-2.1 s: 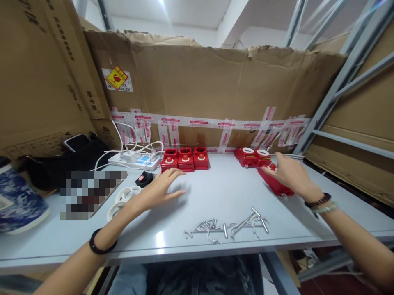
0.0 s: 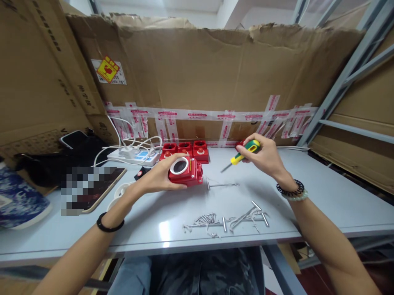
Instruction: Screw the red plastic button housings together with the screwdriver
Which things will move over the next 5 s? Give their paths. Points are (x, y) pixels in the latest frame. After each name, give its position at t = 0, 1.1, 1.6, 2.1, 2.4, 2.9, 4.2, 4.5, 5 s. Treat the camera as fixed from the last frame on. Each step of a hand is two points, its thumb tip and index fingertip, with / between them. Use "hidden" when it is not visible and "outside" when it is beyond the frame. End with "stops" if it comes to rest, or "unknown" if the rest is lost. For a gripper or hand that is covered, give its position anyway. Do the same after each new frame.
red button housing with white ring: (183, 172) (181, 170) (181, 183) (180, 181) (180, 181) (180, 181) (196, 187) stops
green and yellow screwdriver: (241, 154) (239, 164) (236, 164) (235, 165) (247, 157) (275, 142) (229, 165) (230, 167) (218, 165)
metal T-handle wrench: (219, 185) (219, 185) (219, 185) (225, 185) (225, 185) (257, 210) (246, 211) stops
left hand: (186, 186)/(189, 157) (185, 183)/(185, 157) (185, 195)/(191, 169) (223, 189)/(215, 188) (218, 183)/(212, 188) (246, 207)/(240, 209) (200, 198)/(203, 172) stops
right hand: (237, 148)/(244, 147) (235, 152)/(241, 152) (234, 152)/(238, 152) (233, 153)/(237, 153) (245, 144)/(250, 145) (284, 124)/(286, 130) (227, 151)/(231, 153) (228, 152)/(233, 154) (207, 145)/(222, 151)

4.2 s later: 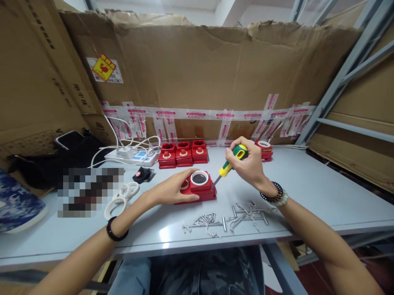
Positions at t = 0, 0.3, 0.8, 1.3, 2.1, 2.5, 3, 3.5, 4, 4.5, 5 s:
green and yellow screwdriver: (229, 165) (230, 166) (217, 164) (215, 165) (220, 166) (216, 167) (216, 166) (215, 165) stops
right hand: (226, 151)/(231, 152) (227, 152)/(232, 153) (206, 144)/(222, 150) (207, 148)/(217, 150) (212, 151)/(217, 144) (216, 163)/(209, 157) (213, 159)/(209, 147) (214, 154)/(211, 141) (214, 163)/(213, 140) (215, 166)/(214, 144) (214, 164)/(213, 146)

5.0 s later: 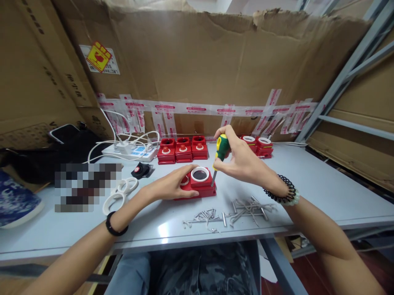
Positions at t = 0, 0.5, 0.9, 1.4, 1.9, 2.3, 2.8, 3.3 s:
green and yellow screwdriver: (219, 159) (216, 162) (220, 160) (220, 162) (221, 158) (217, 165) (225, 155) (219, 148)
left hand: (199, 195)/(203, 171) (199, 195)/(203, 170) (199, 196)/(203, 170) (199, 196)/(204, 170) (200, 195)/(204, 170) (203, 199)/(207, 171) (212, 217)/(210, 204) (200, 192)/(204, 169)
right hand: (216, 160)/(216, 142) (208, 158)/(212, 150) (217, 159)/(213, 139) (216, 159)/(217, 139) (220, 157)/(220, 137) (214, 163)/(216, 143) (223, 147)/(225, 130) (217, 139)/(220, 129)

